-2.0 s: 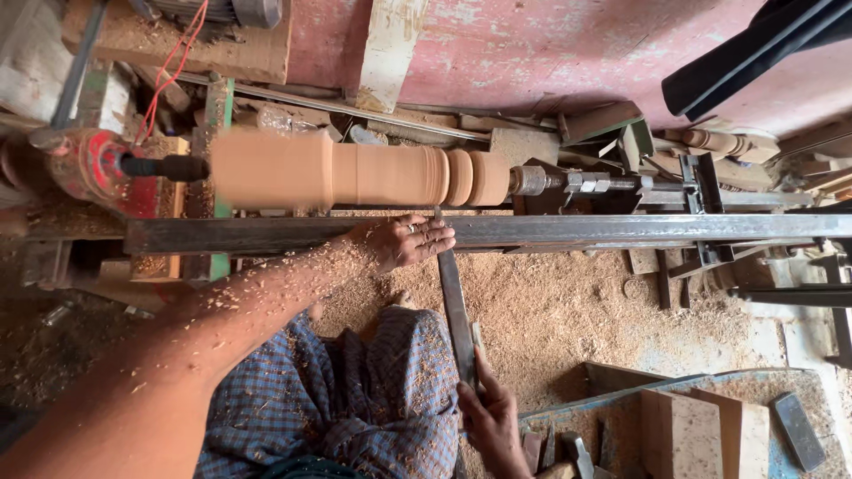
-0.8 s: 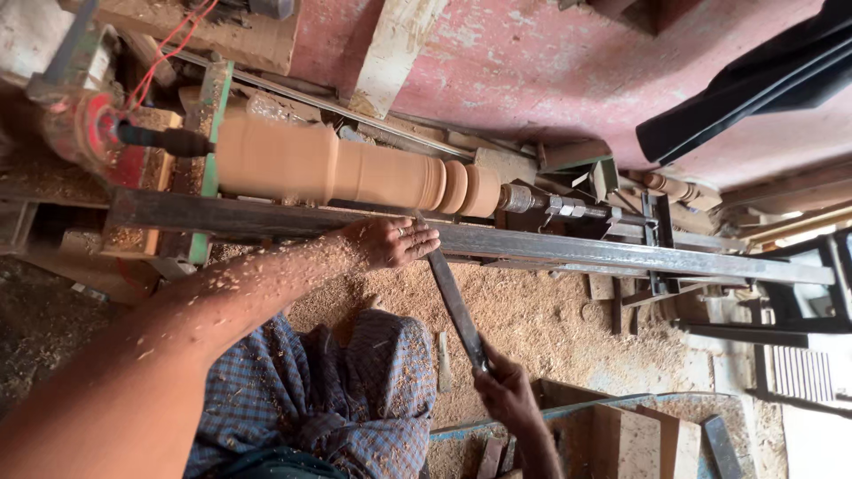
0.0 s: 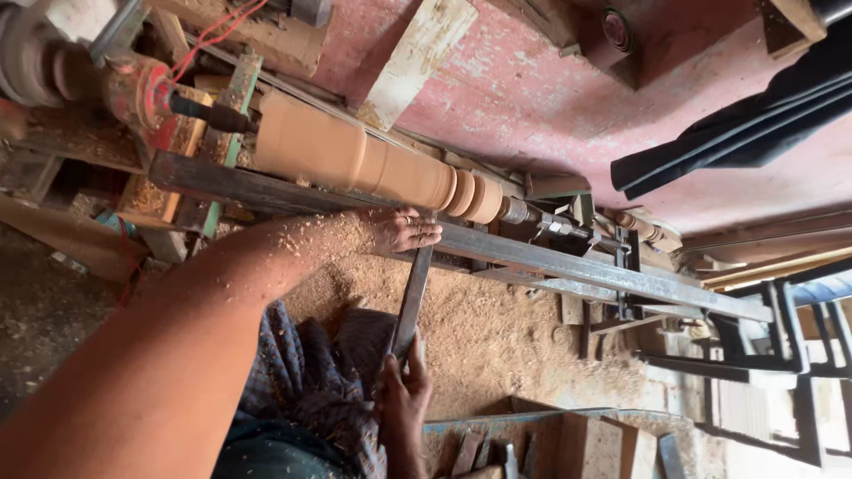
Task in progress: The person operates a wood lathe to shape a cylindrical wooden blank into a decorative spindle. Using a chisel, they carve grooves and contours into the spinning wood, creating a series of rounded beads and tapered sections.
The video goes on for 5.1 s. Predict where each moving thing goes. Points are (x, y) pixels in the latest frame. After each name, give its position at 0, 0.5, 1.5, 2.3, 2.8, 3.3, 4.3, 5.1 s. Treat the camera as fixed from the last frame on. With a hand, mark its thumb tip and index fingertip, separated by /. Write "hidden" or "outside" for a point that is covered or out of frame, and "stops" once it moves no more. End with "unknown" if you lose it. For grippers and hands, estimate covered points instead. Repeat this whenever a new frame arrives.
long flat steel chisel: (413, 298) (452, 298) (417, 297) (393, 287) (385, 278) (377, 282) (383, 281) (374, 285)
left hand: (417, 236)/(442, 239) (422, 243)/(444, 241) (424, 235)/(446, 231) (384, 233)/(407, 231) (371, 216)/(403, 221) (365, 232)/(395, 221) (370, 230)/(398, 225) (357, 217)/(394, 227)
right hand: (386, 363)/(408, 336) (465, 366)/(470, 335) (385, 359)/(409, 335) (380, 358)/(404, 327) (377, 352)/(397, 323) (361, 355)/(382, 326) (373, 355)/(394, 328) (357, 360)/(380, 331)

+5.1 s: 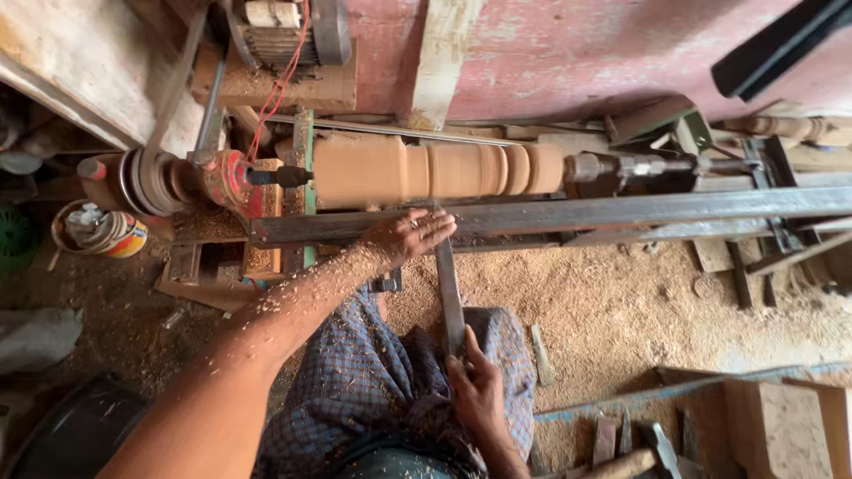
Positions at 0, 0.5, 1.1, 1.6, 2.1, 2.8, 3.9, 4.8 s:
long flat steel chisel: (449, 287) (457, 278) (455, 283) (460, 280) stops
left hand: (416, 228)/(452, 227) (428, 233)/(448, 220) (431, 236)/(458, 227) (428, 234)/(456, 222) (433, 237)/(453, 219) (430, 233)/(454, 223) (432, 243)/(456, 224) (438, 236)/(462, 223)
right hand: (451, 362)/(467, 330) (475, 352)/(483, 321) (459, 362)/(476, 329) (473, 353)/(484, 324) (476, 354)/(487, 322) (479, 348)/(488, 316) (490, 352)/(498, 322) (471, 354)/(483, 326)

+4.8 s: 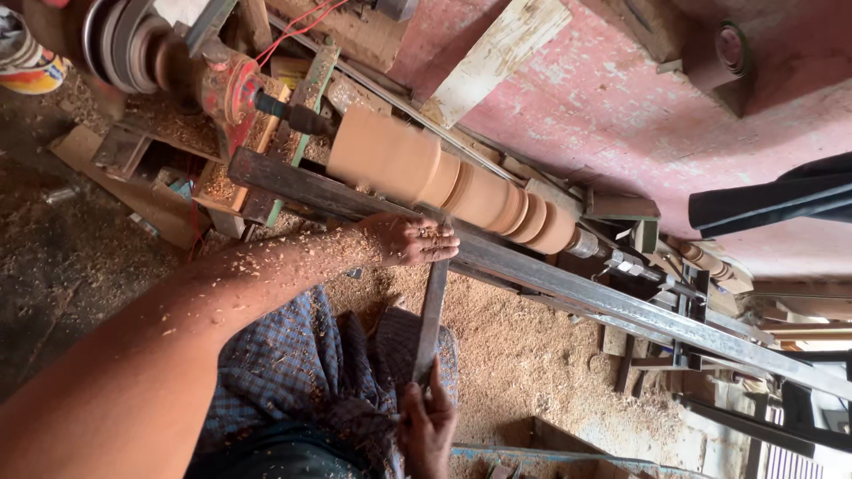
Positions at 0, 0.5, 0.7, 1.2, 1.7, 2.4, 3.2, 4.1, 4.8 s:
long flat steel chisel: (433, 303) (447, 297) (431, 306) (439, 306) (445, 299) (430, 299) (430, 305) (432, 316) (448, 324)
left hand: (423, 248)/(454, 248) (434, 238)/(457, 237) (430, 248)/(456, 251) (432, 251)/(457, 246) (429, 239)/(459, 241) (416, 236)/(447, 240) (409, 240)/(440, 239) (423, 249)/(454, 253) (436, 259)/(471, 270)
right hand: (409, 385)/(430, 357) (443, 386)/(456, 353) (412, 389)/(435, 359) (430, 386)/(446, 353) (444, 377)/(459, 344) (419, 380)/(441, 347) (419, 386)/(441, 351) (413, 393)/(432, 360) (419, 407)/(443, 378)

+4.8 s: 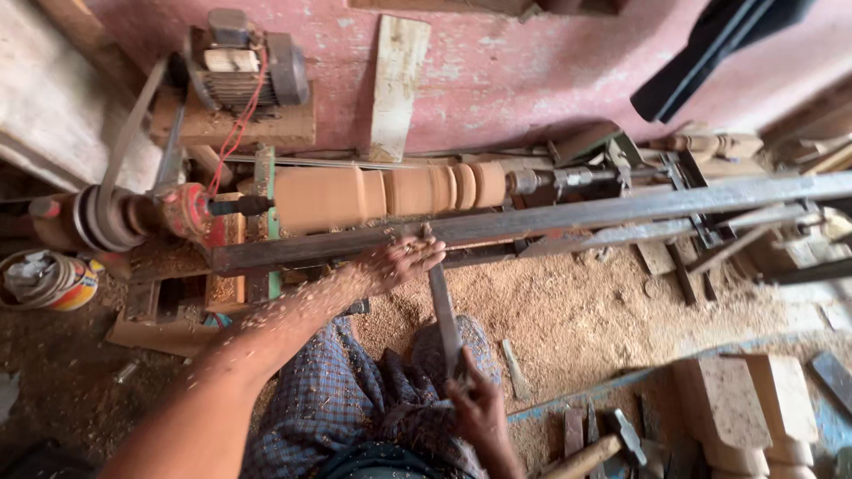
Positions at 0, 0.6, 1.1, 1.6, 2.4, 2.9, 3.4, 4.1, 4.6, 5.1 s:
long flat steel chisel: (443, 306) (446, 303) (474, 299) (460, 306) (493, 298) (449, 311) (449, 308) (445, 303) (450, 307) (463, 303)
left hand: (410, 261)/(439, 253) (421, 255)/(451, 246) (424, 260)/(453, 248) (429, 253)/(459, 241) (444, 252)/(467, 237) (426, 258)/(448, 242) (419, 250)/(448, 239) stops
right hand: (450, 385)/(463, 353) (443, 376)/(456, 348) (507, 368)/(506, 339) (462, 379)/(471, 351) (519, 379)/(525, 351) (454, 393)/(468, 362) (457, 392)/(470, 361) (450, 378)/(464, 347) (454, 388)/(467, 355) (482, 381)/(489, 356)

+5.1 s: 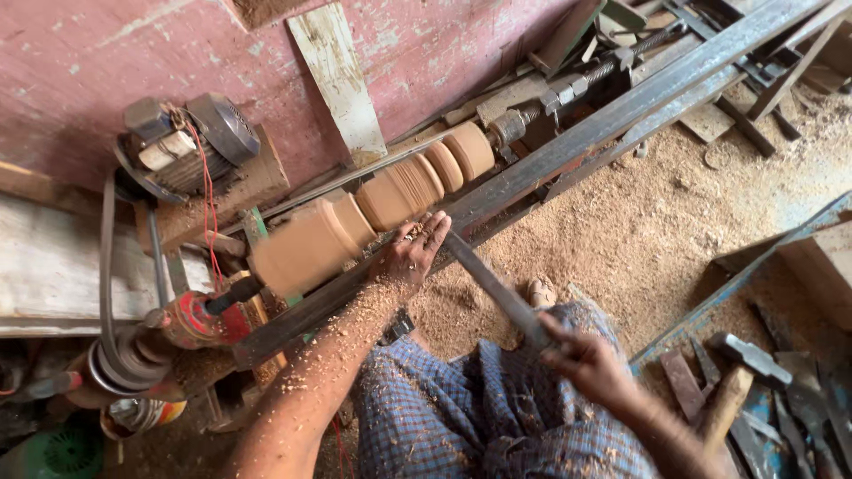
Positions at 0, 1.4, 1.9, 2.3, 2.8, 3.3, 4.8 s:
long flat steel chisel: (493, 285) (507, 276) (477, 294) (517, 273) (491, 284) (466, 298) (452, 307)
left hand: (421, 247)/(444, 219) (463, 222)/(468, 211) (445, 231)/(461, 212) (465, 221)/(474, 207) (450, 225)/(462, 212) (434, 238)/(450, 213) (424, 247)/(446, 221)
right hand: (548, 359)/(546, 327) (569, 356)/(560, 316) (484, 387)/(496, 349) (568, 351)/(556, 317) (533, 374)/(528, 336) (482, 394)/(490, 353) (461, 394)/(476, 351)

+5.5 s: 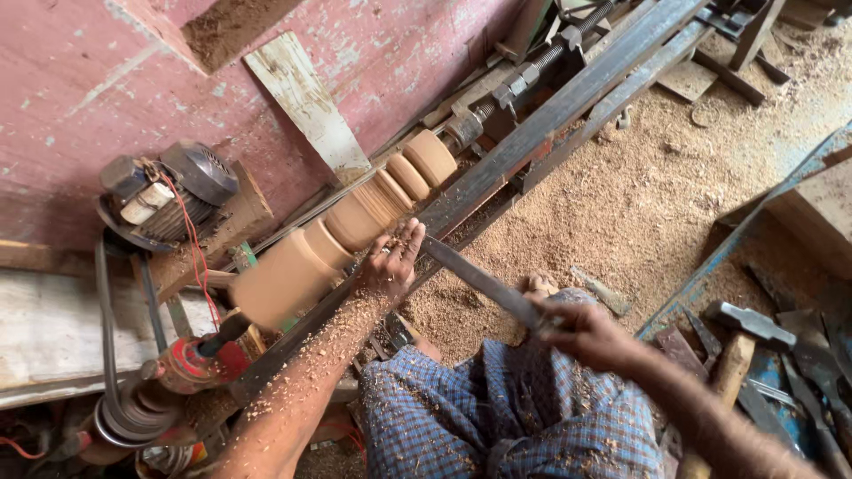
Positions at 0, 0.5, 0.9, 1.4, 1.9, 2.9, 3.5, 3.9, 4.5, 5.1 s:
long flat steel chisel: (479, 278) (428, 302) (457, 297) (490, 274) (446, 299) (501, 247) (475, 268) (504, 230) (481, 269) (491, 259)
left hand: (404, 242)/(417, 220) (399, 250)/(415, 213) (407, 251)/(420, 217) (423, 241)/(432, 232) (422, 244)/(434, 221) (434, 227)/(444, 207) (433, 221)/(441, 200) (434, 227)/(434, 203) (435, 220)/(455, 200) (444, 228)/(453, 198)
right hand: (540, 340)/(527, 299) (438, 389)/(452, 347) (488, 382)/(490, 338) (553, 331)/(540, 298) (459, 385)/(470, 340) (578, 297)/(555, 268) (518, 344)/(514, 304) (588, 264)/(579, 236) (520, 353)/(524, 313) (551, 342)/(554, 303)

